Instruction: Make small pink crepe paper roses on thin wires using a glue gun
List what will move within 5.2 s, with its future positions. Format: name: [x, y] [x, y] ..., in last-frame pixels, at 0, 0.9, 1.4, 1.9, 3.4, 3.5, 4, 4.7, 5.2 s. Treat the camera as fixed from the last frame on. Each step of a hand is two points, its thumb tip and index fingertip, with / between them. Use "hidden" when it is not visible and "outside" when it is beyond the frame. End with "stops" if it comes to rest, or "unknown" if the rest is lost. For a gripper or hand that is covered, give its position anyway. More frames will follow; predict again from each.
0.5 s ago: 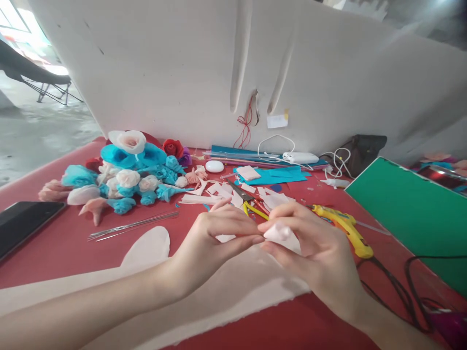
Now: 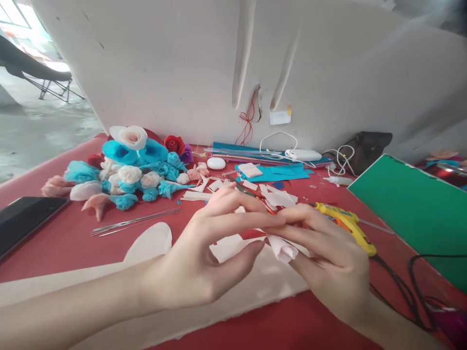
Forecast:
pink crepe paper rosebud on wire: [283, 250] [278, 252] [278, 201] [250, 210] [238, 227] [238, 227] [253, 219] [214, 270] [214, 270]
left hand: [255, 239]/[286, 225] [273, 248]/[282, 245] [228, 228]/[234, 234] [205, 241]/[211, 246] [218, 198]/[227, 189] [220, 197]/[226, 189] [222, 195]/[224, 192] stops
right hand: [278, 235]/[261, 230] [270, 240]/[255, 240] [265, 218]/[259, 227] [255, 227]/[250, 231] [239, 242]/[234, 246] [239, 243]/[234, 247] [246, 237]/[245, 243] [196, 219]/[202, 212] [219, 195]/[224, 199]

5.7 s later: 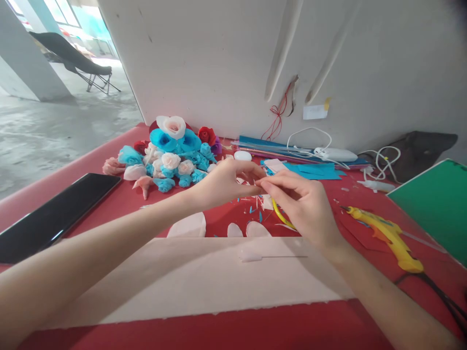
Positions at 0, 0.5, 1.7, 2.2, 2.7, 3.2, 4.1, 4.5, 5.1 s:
left hand: [266, 190]/[269, 186] [273, 200]/[278, 194] [287, 201]/[285, 193] [281, 195]/[280, 195] [288, 198]/[284, 202] [282, 191]/[280, 182] [276, 188]/[287, 188] [271, 189]/[278, 196] [270, 187]/[276, 192]
right hand: [266, 182]/[257, 187] [265, 199]/[263, 198] [290, 170]/[281, 179] [276, 200]/[270, 197] [292, 175]/[292, 182] [279, 176]/[278, 190] [285, 186]/[294, 204] [288, 183]/[286, 195] [283, 184]/[282, 198]

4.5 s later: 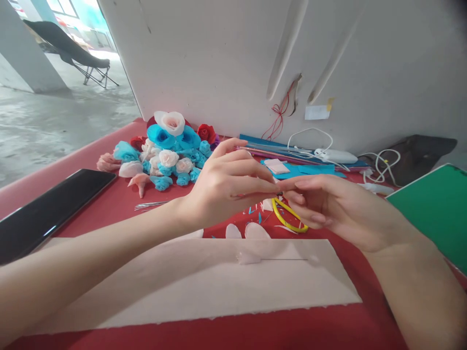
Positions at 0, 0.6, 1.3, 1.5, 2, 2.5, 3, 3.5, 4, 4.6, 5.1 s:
left hand: [274, 191]/[281, 199] [272, 189]/[279, 194] [251, 191]/[235, 200] [248, 190]/[232, 199] [245, 185]/[241, 187] [244, 188]/[260, 178] [229, 234]/[238, 234] [234, 234]/[237, 236] [230, 227]/[232, 233] [228, 226]/[232, 227] [226, 225]/[234, 225]
right hand: [291, 185]/[289, 198] [285, 185]/[284, 200] [277, 245]/[280, 245] [278, 259]/[275, 253] [276, 263]/[277, 258] [280, 259]/[277, 261] [279, 261]/[274, 260] [279, 260]/[275, 259] [279, 259]/[275, 260] [297, 224]/[290, 223] [255, 226]/[247, 231]

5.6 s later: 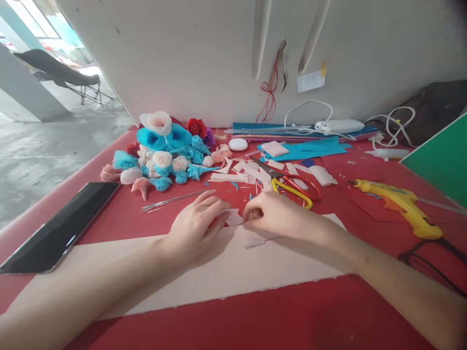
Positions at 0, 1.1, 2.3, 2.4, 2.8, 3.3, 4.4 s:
left hand: [223, 213]/[231, 216] [229, 208]/[233, 214] [227, 211]/[240, 216] [227, 208]/[239, 210] [226, 209]/[236, 215] [224, 209]/[233, 214] [224, 207]/[233, 212]
right hand: [253, 224]/[251, 228] [253, 235]/[256, 232] [255, 236]/[257, 229] [254, 237]/[257, 230] [255, 236]/[256, 229] [257, 236]/[259, 230] [258, 223]/[260, 228]

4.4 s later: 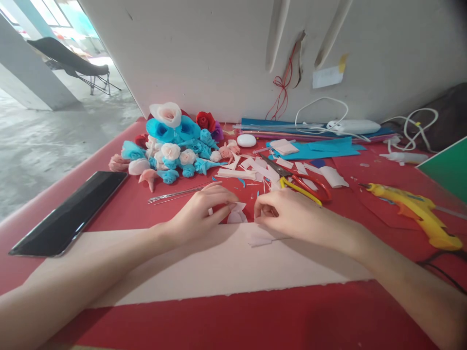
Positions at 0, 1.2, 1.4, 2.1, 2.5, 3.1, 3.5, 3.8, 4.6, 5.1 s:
pink crepe paper rosebud on wire: [261, 240] [270, 193] [322, 180] [336, 138] [324, 129] [330, 124] [322, 121] [319, 116] [317, 115] [356, 85]
small pink crepe paper petal: [238, 207] [239, 175] [273, 141] [293, 133] [297, 142] [299, 135] [336, 134] [338, 129] [332, 128] [358, 103]
left hand: [233, 203]/[241, 209] [237, 172]/[242, 187] [265, 134]/[277, 122] [294, 126]/[308, 99] [313, 134]/[318, 123] [330, 132]/[337, 116] [327, 131]/[356, 93] [332, 128]/[362, 86] [325, 124]/[356, 97] [316, 99]/[345, 87]
right hand: [266, 221]/[268, 226] [273, 203]/[271, 207] [301, 184]/[298, 191] [318, 162]/[316, 169] [308, 162]/[301, 170] [308, 158]/[303, 154] [298, 166]/[302, 149] [303, 162]/[299, 144] [301, 155]/[287, 156] [329, 139]/[317, 146]

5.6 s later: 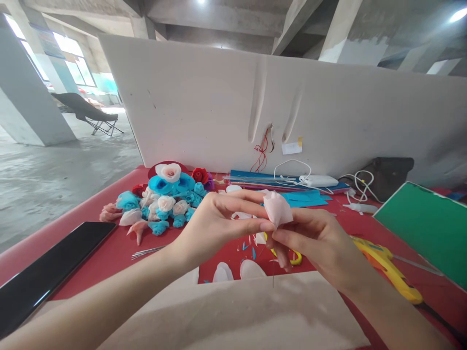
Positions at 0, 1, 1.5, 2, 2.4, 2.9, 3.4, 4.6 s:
pink crepe paper rosebud on wire: [277, 209] [275, 207] [274, 207] [275, 208] [282, 210] [278, 258] [296, 281] [293, 287]
small pink crepe paper petal: [284, 213] [280, 212] [278, 211] [280, 213] [289, 214] [287, 257] [298, 281] [298, 281]
left hand: [274, 225]/[281, 225] [270, 224]/[273, 226] [274, 222]/[274, 222] [273, 221]/[274, 223] [271, 224]/[285, 226] [285, 269]/[290, 254] [281, 282]/[299, 291] [294, 291]/[306, 296]
right hand: [270, 230]/[268, 240] [269, 231]/[268, 238] [267, 231]/[264, 234] [269, 230]/[262, 233] [278, 231]/[272, 234] [295, 278]/[298, 294] [304, 289]/[299, 304] [304, 295]/[299, 305]

